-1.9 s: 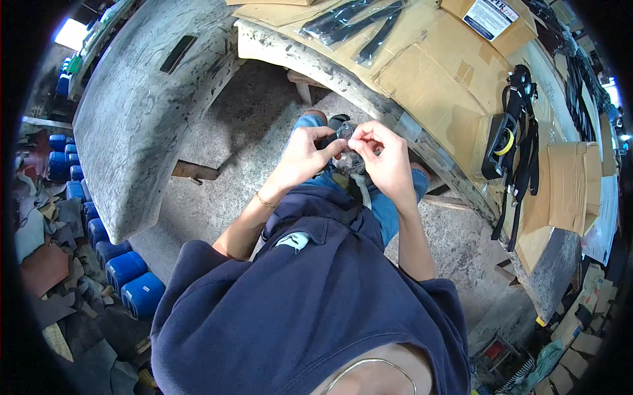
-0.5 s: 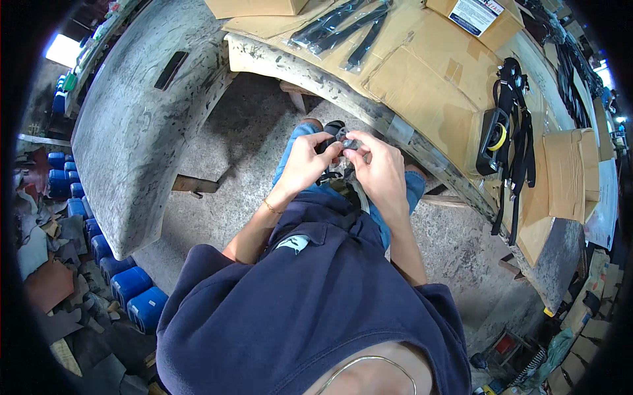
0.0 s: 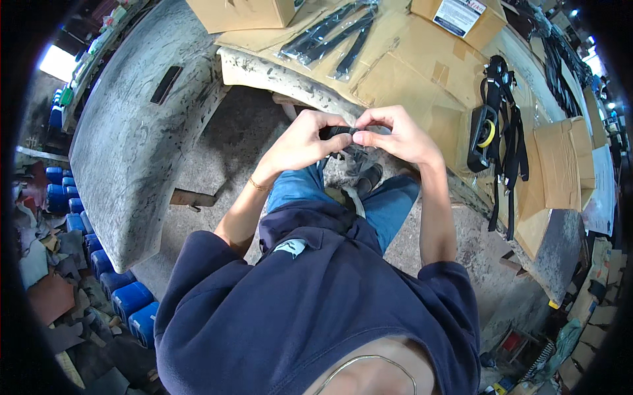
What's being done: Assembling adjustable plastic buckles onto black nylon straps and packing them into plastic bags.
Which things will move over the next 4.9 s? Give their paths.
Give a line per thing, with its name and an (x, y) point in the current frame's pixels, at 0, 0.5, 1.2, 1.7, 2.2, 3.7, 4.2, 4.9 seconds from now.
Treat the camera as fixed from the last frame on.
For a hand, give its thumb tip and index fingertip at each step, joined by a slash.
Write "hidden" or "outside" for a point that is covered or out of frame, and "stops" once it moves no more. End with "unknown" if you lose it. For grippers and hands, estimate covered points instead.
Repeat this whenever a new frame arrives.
black Y-shaped strap in clear plastic sleeves: (343, 133) (385, 111) (408, 111) (373, 99) (356, 82) (343, 4) (345, 10) (347, 15)
left hand: (350, 140)/(349, 138) (383, 127)/(376, 125) (408, 126)/(402, 90) (362, 116)/(364, 70) (356, 86)/(360, 61) (334, 11)/outside (345, 9)/outside outside
right hand: (356, 139)/(355, 128) (397, 116)/(397, 117) (418, 103)/(423, 97) (393, 72)/(375, 48) (377, 84)/(378, 76) (358, 1)/outside (357, 1)/outside (354, 0)/outside

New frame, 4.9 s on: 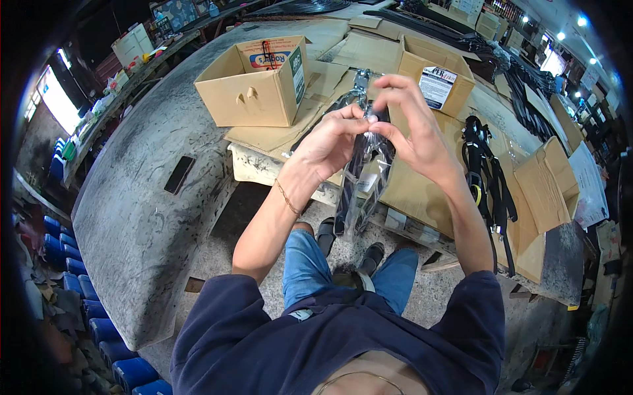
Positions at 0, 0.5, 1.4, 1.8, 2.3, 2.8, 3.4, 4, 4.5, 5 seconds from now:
black Y-shaped strap in clear plastic sleeves: (372, 141) (385, 143) (373, 149) (376, 152) (378, 149) (375, 151) (373, 151) (372, 152) (377, 140) (368, 153)
left hand: (368, 118)/(367, 120) (382, 142)/(381, 128) (370, 142)/(374, 133) (374, 146)/(376, 136) (364, 143)/(364, 136) (367, 143)/(359, 137) (368, 142)/(357, 135) (370, 134)/(357, 136) (377, 146)/(362, 132) (360, 156)/(372, 132)
right hand: (377, 129)/(379, 110) (402, 121)/(411, 94) (388, 138)/(385, 130) (393, 142)/(390, 138) (397, 137)/(393, 135) (389, 138)/(384, 137) (384, 138)/(380, 134) (380, 143)/(384, 123) (381, 154)/(389, 124) (371, 167)/(375, 129)

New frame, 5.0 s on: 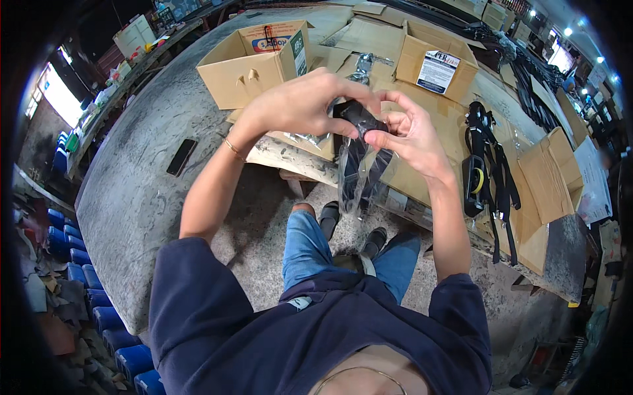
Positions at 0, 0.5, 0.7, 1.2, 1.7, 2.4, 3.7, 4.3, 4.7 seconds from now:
black Y-shaped strap in clear plastic sleeves: (364, 124) (346, 146) (339, 154) (338, 153) (330, 158) (331, 169) (349, 245) (367, 251) (361, 250)
left hand: (356, 127)/(368, 104) (337, 142)/(328, 142) (328, 159)/(317, 156) (330, 160)/(327, 159) (328, 163)/(332, 159) (326, 173)/(332, 169) (339, 251)/(332, 258) (358, 254)/(350, 262) (353, 251)/(347, 260)
right hand: (367, 138)/(372, 103) (350, 157)/(347, 115) (343, 164)/(337, 125) (340, 161)/(343, 136) (346, 163)/(346, 159) (335, 178)/(336, 156) (485, 197)/(481, 200) (477, 216)/(479, 207) (475, 222)/(475, 208)

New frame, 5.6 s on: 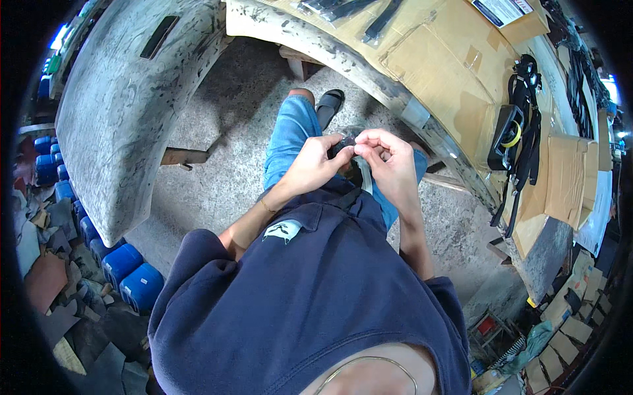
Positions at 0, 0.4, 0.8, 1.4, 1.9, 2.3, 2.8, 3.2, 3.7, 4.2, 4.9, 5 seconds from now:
black Y-shaped strap in clear plastic sleeves: (346, 144) (337, 142) (342, 143) (355, 144) (364, 125) (379, 122) (449, 80) (458, 106) (452, 130) (464, 129) (531, 41) (523, 28)
left hand: (352, 151)/(346, 157) (348, 151)/(344, 152) (349, 150)/(346, 152) (354, 146)/(353, 151) (361, 127)/(359, 131) (364, 136)/(358, 128) (412, 94)/(404, 83) (413, 90)/(414, 87) (415, 117)/(416, 113) (439, 104)/(445, 92) (520, 2)/(521, 5) outside
right hand: (361, 148)/(358, 143) (361, 144)/(356, 139) (361, 146)/(356, 140) (367, 145)/(363, 135) (369, 155)/(370, 122) (378, 120)/(377, 110) (431, 89)/(430, 81) (431, 96)/(433, 92) (457, 48)/(440, 26) (481, 12)/outside (436, 150)/(436, 139) (433, 148)/(433, 141)

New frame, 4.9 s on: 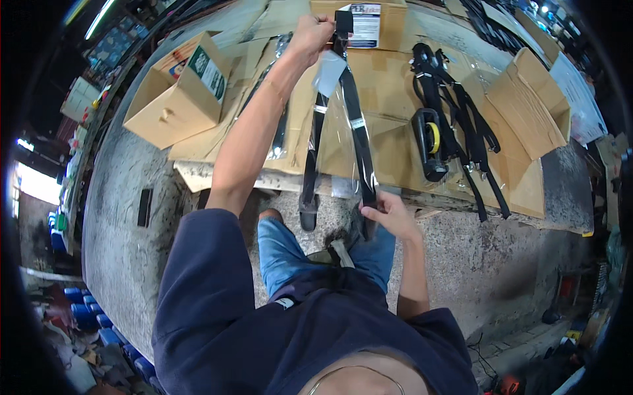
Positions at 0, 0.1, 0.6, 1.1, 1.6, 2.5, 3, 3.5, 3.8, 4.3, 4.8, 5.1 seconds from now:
black Y-shaped strap in clear plastic sleeves: (340, 67) (343, 53) (342, 91) (340, 83) (334, 73) (343, 86) stops
left hand: (337, 24)/(342, 25) (334, 26)/(336, 30) (368, 123)/(358, 101) (358, 111)/(353, 95) (381, 133)/(378, 112) (372, 203)/(374, 181) (386, 215)/(397, 203) (404, 177)/(403, 155) (405, 179)/(405, 157) (391, 210)/(400, 187) (394, 225)/(398, 215) (390, 214)/(382, 205)
right hand: (362, 210)/(360, 200) (363, 209)/(362, 202) (371, 231)/(371, 231) (374, 225)/(374, 225) (396, 240)/(396, 237) (414, 249)/(411, 244) (417, 247)/(415, 241) (392, 207)/(390, 206) (401, 226)/(398, 227) (422, 245)/(421, 237) (420, 216)/(411, 204) (392, 185)/(391, 187)

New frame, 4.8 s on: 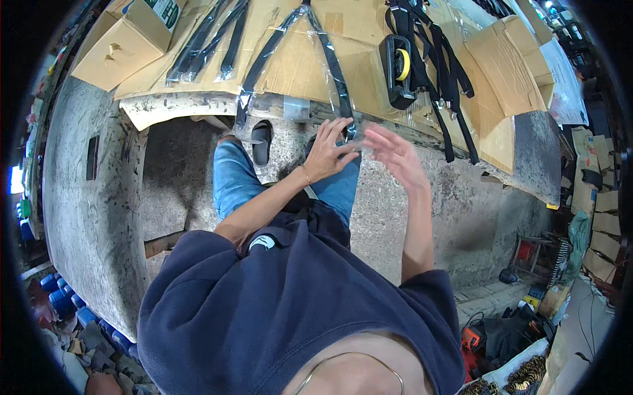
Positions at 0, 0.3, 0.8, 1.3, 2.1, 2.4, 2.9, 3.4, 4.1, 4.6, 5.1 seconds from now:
left hand: (354, 155)/(358, 143) (350, 142)/(341, 133) (343, 131)/(345, 131) (332, 124)/(327, 119) (335, 121)/(344, 108) (336, 121)/(345, 109) stops
right hand: (384, 144)/(375, 131) (354, 111)/(353, 113) (352, 103)/(356, 102) (345, 103)/(346, 103) (354, 101)/(360, 97) (414, 89)/(417, 90) (413, 85)/(412, 89) (414, 105)/(416, 94) (415, 108)/(413, 95) (395, 112)/(401, 101) (356, 86)/(360, 91)

